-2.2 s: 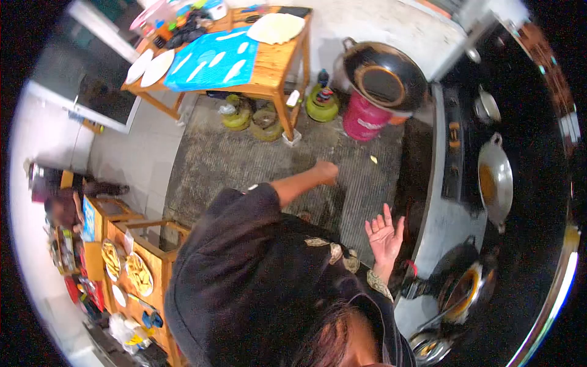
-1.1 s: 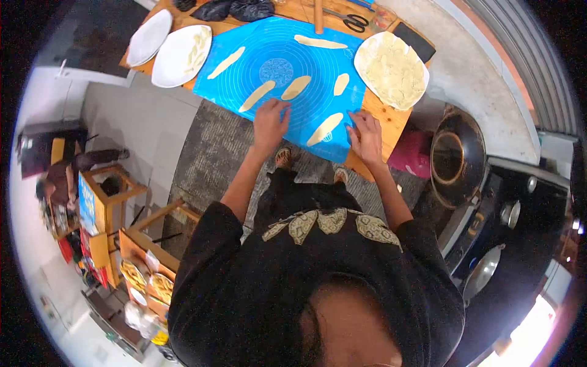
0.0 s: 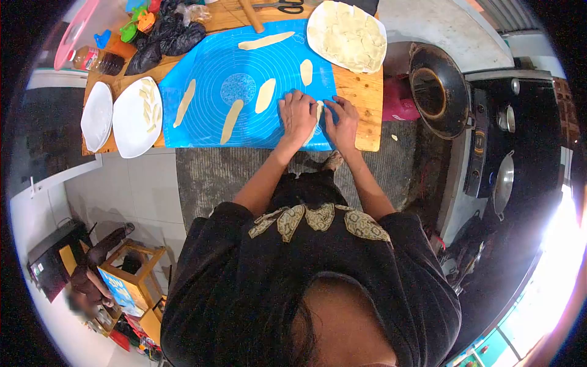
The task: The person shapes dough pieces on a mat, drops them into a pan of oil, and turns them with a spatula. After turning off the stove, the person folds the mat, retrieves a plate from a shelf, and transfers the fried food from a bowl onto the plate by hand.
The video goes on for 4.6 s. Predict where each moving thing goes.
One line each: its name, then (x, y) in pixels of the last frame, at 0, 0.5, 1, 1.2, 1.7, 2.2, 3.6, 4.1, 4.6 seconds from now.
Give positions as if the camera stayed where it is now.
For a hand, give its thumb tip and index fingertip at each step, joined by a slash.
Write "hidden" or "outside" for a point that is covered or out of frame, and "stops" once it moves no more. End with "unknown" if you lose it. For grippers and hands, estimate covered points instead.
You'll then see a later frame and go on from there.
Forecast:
medium flat dough strip: (318, 114) (314, 122) (309, 133) (346, 147) (435, 189) (510, 204) (496, 192) (496, 183) (496, 183)
oval flat dough piece: (265, 95) (265, 95) (265, 95) (269, 88) (257, 96) (237, 103) hidden (499, 120) (509, 174)
left hand: (315, 105)/(313, 103) (319, 111)/(318, 107) (284, 105)/(278, 95) (270, 90)/(262, 81) (266, 84)/(259, 84) (257, 90)/(248, 80) (479, 82)/(472, 73) (510, 126)/(512, 124) (516, 177)/(521, 177)
right hand: (327, 110)/(328, 102) (324, 115)/(325, 106) (322, 136)/(319, 128) (327, 158)/(322, 150) (449, 201)/(451, 193) (514, 209)/(514, 207) (497, 199)/(497, 200) (517, 186)/(517, 186) (517, 182)/(517, 181)

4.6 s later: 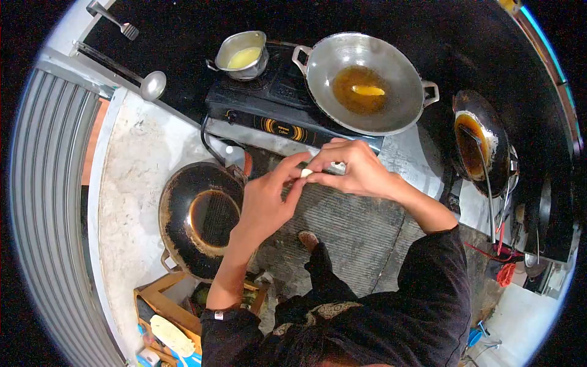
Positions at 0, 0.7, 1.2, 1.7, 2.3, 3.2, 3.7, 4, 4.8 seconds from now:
oval flat dough piece: (306, 172) (370, 82) (344, 68) (371, 81) stops
long flat dough strip: (183, 359) (183, 359) (183, 359) (183, 359) (183, 359) (183, 359) (183, 360) (181, 363) outside
left hand: (302, 183)/(303, 154) (273, 212)/(273, 198) (272, 268)/(269, 258) (267, 277)/(262, 269) (199, 350)/(200, 351) outside outside outside outside
right hand: (316, 182)/(316, 171) (374, 77)/(379, 77) (354, 61)/(358, 61) (383, 65)/(388, 66) (174, 300)/(173, 297) (179, 361)/(174, 359) (178, 360)/(175, 358) (178, 361)/(176, 360) outside

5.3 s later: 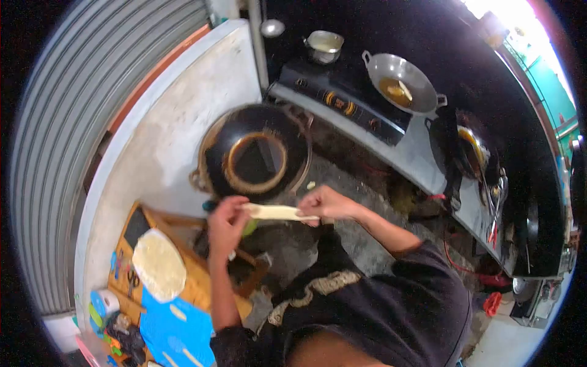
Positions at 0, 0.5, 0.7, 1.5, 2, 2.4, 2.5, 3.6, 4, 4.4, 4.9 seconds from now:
long flat dough strip: (275, 213) (401, 102) (422, 77) (388, 77) (392, 77) (392, 79) stops
left hand: (247, 211)/(245, 199) (377, 110)/(378, 111) (368, 123)/(368, 124) (337, 185)/(332, 185) (340, 185)/(336, 185) (340, 185)/(337, 185) (338, 190)/(334, 189) (281, 207)/(282, 219) (182, 331)/(180, 329) (173, 319)/(166, 315) (170, 310)/(167, 309)
right hand: (300, 217)/(299, 217) (419, 93)/(417, 94) (428, 74)/(427, 74) (395, 69)/(393, 70) (400, 69)/(399, 69) (399, 71)/(396, 71) (399, 72)/(396, 71) (306, 124)/(308, 137) (178, 307)/(171, 303) (168, 315)/(161, 311) (205, 334)/(193, 329)

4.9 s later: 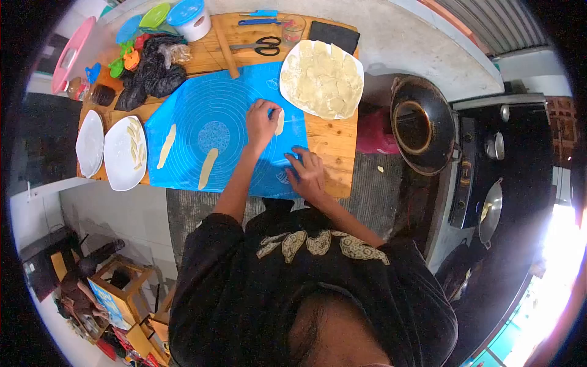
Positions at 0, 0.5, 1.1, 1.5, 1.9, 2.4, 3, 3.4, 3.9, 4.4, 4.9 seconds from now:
small oval dough piece: (279, 121) (319, 145) (470, 213) (492, 229) (483, 221) (481, 207) stops
narrow flat dough strip: (208, 169) (208, 169) (208, 169) (208, 169) (208, 169) (208, 169) (208, 169) (208, 169) (206, 170) (207, 169) (190, 184)
narrow tapered dough strip: (167, 146) (167, 146) (167, 146) (167, 146) (167, 146) (167, 146) (167, 146) (167, 146) (159, 163) (166, 131) (160, 150)
left hand: (280, 111)/(277, 107) (317, 141)/(317, 138) (449, 193)/(448, 188) (455, 201)/(453, 197) (451, 192)/(449, 188) (447, 191)/(442, 190) (260, 165)/(257, 163) (171, 151)/(161, 145) (173, 130)/(170, 127) (173, 126)/(172, 123) (150, 135)/(152, 132)
right hand: (290, 171)/(290, 155) (324, 152)/(330, 135) (473, 216)/(473, 216) (494, 229)/(493, 231) (487, 222)/(485, 225) (509, 203)/(506, 206) (364, 160)/(363, 154) (215, 157)/(211, 143) (213, 160)/(209, 151) (216, 157)/(216, 154) (192, 189)/(191, 185)

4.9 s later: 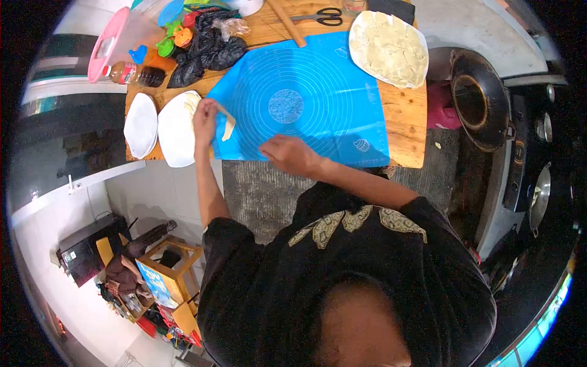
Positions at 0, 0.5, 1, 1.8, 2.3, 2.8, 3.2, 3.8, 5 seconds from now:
narrow flat dough strip: (263, 152) (387, 127) (524, 221) (541, 215) (531, 201) (549, 206) (549, 206) (549, 206) hidden
narrow tapered dough strip: (227, 120) (254, 102) (511, 156) (549, 189) (548, 195) (552, 208) (549, 219) (545, 205) hidden
left hand: (215, 105)/(216, 103) (236, 94)/(235, 86) (511, 151)/(514, 143) (549, 188)/(550, 188) (547, 194)/(548, 191) (551, 206)/(553, 205) (551, 214)/(553, 211) (546, 184)/(547, 181) (544, 200)/(546, 195)
right hand: (268, 156)/(267, 152) (404, 145)/(404, 134) (528, 227)/(529, 226) (545, 220)/(545, 220) (538, 200)/(537, 199) (554, 212)/(556, 207) (549, 220)/(550, 219) (544, 206)/(544, 207) (545, 193)/(541, 185)

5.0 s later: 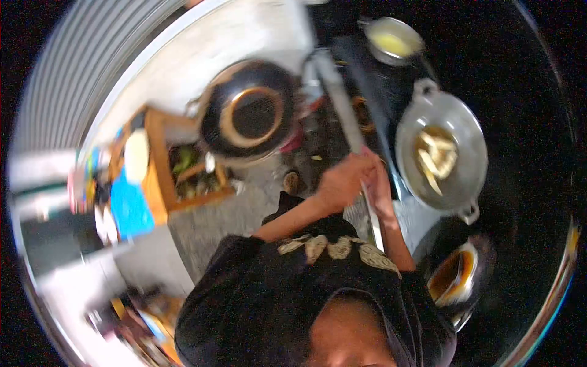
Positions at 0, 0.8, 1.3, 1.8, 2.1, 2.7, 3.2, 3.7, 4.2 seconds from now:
white plate of flat dough sheets: (137, 156) (137, 156) (140, 157) (140, 158) (150, 166) (317, 210) (381, 258) (359, 250) (320, 188)
long metal spatula: (411, 348) (411, 348) (411, 348) (411, 348) (411, 348) (430, 344) (427, 331) (442, 353) (461, 240)
left hand: (365, 176)/(369, 162) (127, 193)/(134, 187) (129, 167)/(135, 163) (125, 171)/(133, 165) (135, 178)/(143, 171) (282, 241)/(268, 216) (334, 277)/(339, 267) (304, 264)/(317, 248) (259, 197)/(273, 181)
right hand: (376, 157)/(364, 148) (225, 205)/(231, 200) (189, 198)/(196, 193) (227, 215)/(236, 214) (259, 238)/(266, 239) (416, 348)/(418, 349) (417, 337)/(419, 336) (424, 362)/(425, 359) (457, 275)/(464, 268)

